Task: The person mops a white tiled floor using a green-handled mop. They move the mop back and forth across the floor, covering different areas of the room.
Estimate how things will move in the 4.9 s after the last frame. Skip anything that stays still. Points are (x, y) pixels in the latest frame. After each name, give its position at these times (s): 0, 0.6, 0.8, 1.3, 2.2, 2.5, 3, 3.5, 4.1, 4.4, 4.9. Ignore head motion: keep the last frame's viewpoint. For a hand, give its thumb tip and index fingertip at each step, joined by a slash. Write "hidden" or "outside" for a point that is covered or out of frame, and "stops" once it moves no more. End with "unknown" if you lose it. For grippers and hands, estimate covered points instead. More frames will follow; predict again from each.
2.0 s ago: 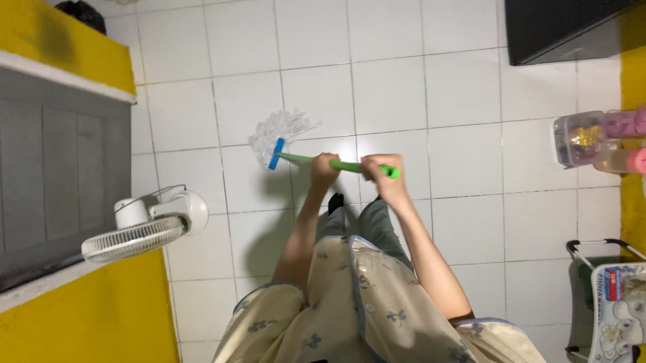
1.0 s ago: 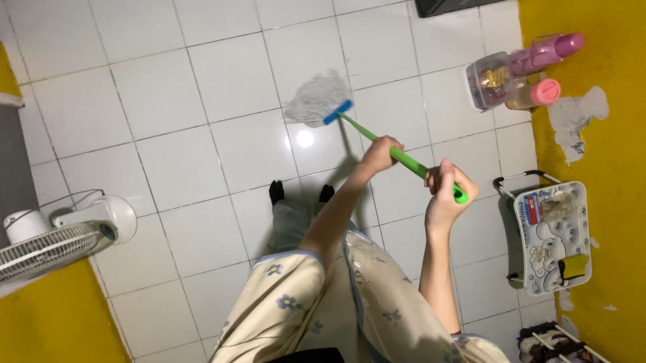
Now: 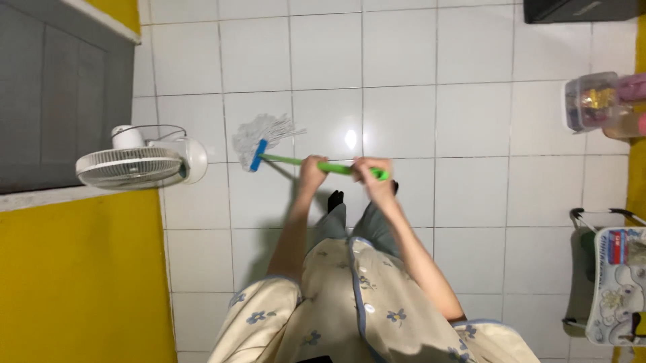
green-handled string mop: (296, 161) (345, 175) (424, 187) (466, 217) (247, 249) (255, 268) (361, 250) (477, 292) (362, 299) (285, 317) (271, 355)
left hand: (327, 159)/(329, 165) (375, 177)/(375, 182) (448, 201)/(454, 198) (479, 231)/(484, 231) (277, 232)/(279, 241) (286, 245)/(286, 257) (386, 235)/(381, 243) (487, 290)/(478, 292) (389, 281)/(391, 278) (317, 289)/(319, 289) (298, 317)/(299, 325)
right hand: (355, 164)/(353, 176) (418, 200)/(414, 215) (526, 237)/(510, 261) (573, 279)/(552, 305) (272, 285)/(279, 300) (283, 300)/(295, 316) (416, 302)/(417, 321) outside (425, 358)/outside (320, 358)/outside outside

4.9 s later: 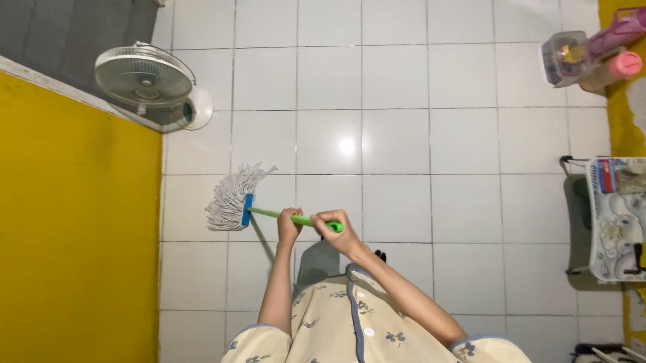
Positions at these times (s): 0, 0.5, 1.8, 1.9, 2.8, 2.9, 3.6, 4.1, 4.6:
green-handled string mop: (275, 215) (430, 219) (290, 295) (273, 304) (460, 345) (479, 358) outside outside outside
left hand: (300, 209)/(301, 219) (449, 230)/(445, 234) (320, 275)/(324, 276) (305, 282)/(309, 286) (475, 336)/(469, 339) (491, 353)/(484, 352) (425, 356)/(421, 352) (314, 357)/(317, 358) outside
right hand: (311, 219)/(320, 237) (506, 258)/(498, 286) (333, 313)/(336, 338) (314, 323)/(319, 349) outside outside outside outside outside

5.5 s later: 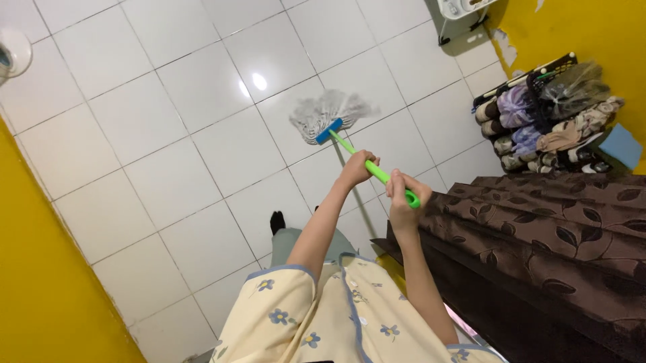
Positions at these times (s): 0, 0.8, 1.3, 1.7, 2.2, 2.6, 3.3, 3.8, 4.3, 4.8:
green-handled string mop: (351, 150) (239, 229) (153, 309) (185, 314) (307, 232) (327, 229) (146, 305) outside (84, 353) (223, 284)
left hand: (379, 160)/(376, 167) (283, 207)/(286, 209) (198, 274)/(203, 280) (229, 279)/(234, 288) (347, 223)/(345, 225) (365, 228)/(366, 224) (208, 266)/(211, 265) (108, 315)/(117, 322) (150, 304)/(154, 313) (283, 257)/(285, 259)
right hand: (394, 169)/(391, 199) (286, 208)/(297, 233) (170, 311)/(186, 329) (213, 313)/(229, 332) (348, 274)/(347, 310) (372, 277)/(368, 310) (156, 316)/(170, 338) outside outside (217, 344)/outside

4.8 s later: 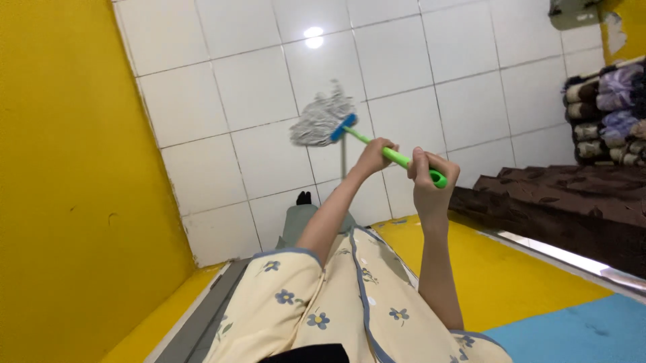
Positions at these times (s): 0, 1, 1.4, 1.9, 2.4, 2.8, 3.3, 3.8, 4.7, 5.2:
green-handled string mop: (365, 140) (237, 191) (192, 221) (223, 212) (282, 179) (339, 150) (396, 129) (337, 124) (146, 156) (151, 155)
left hand: (397, 150)/(397, 153) (276, 178)/(281, 178) (235, 203)/(232, 212) (267, 203)/(268, 200) (318, 182)/(321, 180) (363, 170)/(366, 168) (413, 153)/(404, 158) (366, 149)/(369, 144) (198, 157)/(197, 166) (201, 154)/(200, 165)
right hand: (418, 147)/(412, 183) (274, 174)/(282, 191) (216, 220)/(232, 234) (244, 208)/(263, 225) (314, 184)/(329, 207) (394, 168)/(400, 195) (451, 159)/(440, 188) (400, 138)/(394, 168) (163, 175)/(182, 187) (172, 168)/(189, 183)

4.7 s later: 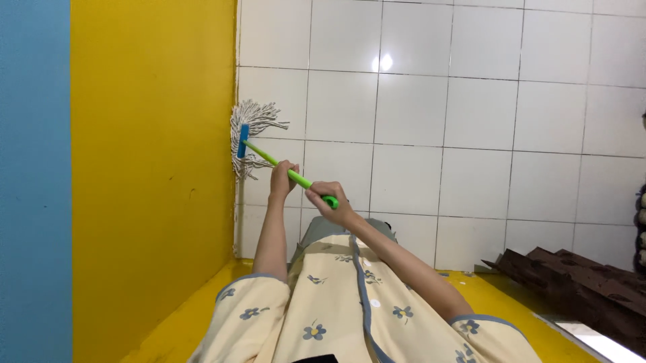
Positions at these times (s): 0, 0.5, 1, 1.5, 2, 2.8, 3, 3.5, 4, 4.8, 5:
green-handled string mop: (271, 159) (275, 159) (336, 156) (470, 126) (532, 130) (530, 126) (517, 118) (417, 78) (304, 56) (285, 55) (285, 58)
left hand: (298, 166)/(295, 174) (302, 164)/(297, 174) (356, 159)/(352, 170) (477, 149)/(469, 154) (532, 157)/(520, 162) (535, 149)/(523, 153) (526, 141)/(519, 146) (435, 99)/(432, 108) (327, 76)/(324, 86) (310, 72)/(307, 84) (310, 72)/(310, 85)
right hand: (304, 191)/(317, 205) (312, 186)/(323, 203) (392, 169)/(402, 190) (575, 144)/(567, 173) (639, 163)/(616, 189) (631, 152)/(610, 175) (634, 139)/(620, 165) (520, 74)/(515, 97) (356, 49)/(363, 69) (326, 49)/(336, 68) (327, 53)/(336, 72)

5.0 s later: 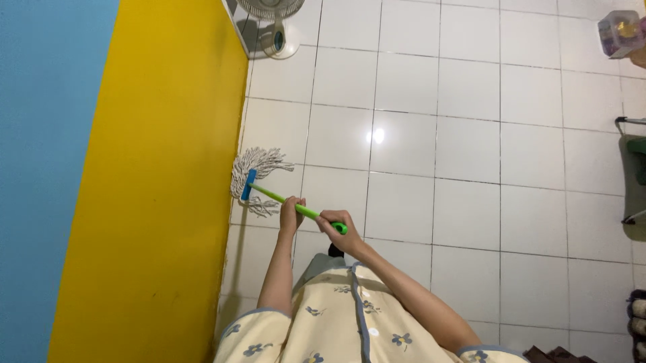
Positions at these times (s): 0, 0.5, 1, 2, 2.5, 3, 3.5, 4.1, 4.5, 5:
green-handled string mop: (280, 199) (286, 205) (353, 184) (512, 172) (407, 131) (301, 122) (289, 127) (335, 123) (327, 102) (325, 97)
left hand: (303, 197)/(303, 209) (310, 206)/(306, 216) (370, 193)/(365, 198) (521, 198)/(510, 205) (424, 150)/(422, 156) (320, 130)/(321, 142) (317, 132)/(311, 144) (367, 127)/(363, 127) (354, 119)/(353, 115) (359, 112)/(354, 114)
right hand: (316, 216)/(324, 234) (327, 228)/(335, 247) (410, 204)/(416, 223) (606, 198)/(592, 224) (485, 122)/(484, 147) (335, 110)/(346, 129) (327, 113)/(337, 132) (448, 30)/(438, 55) (504, 19)/(480, 49) (424, 71)/(428, 96)

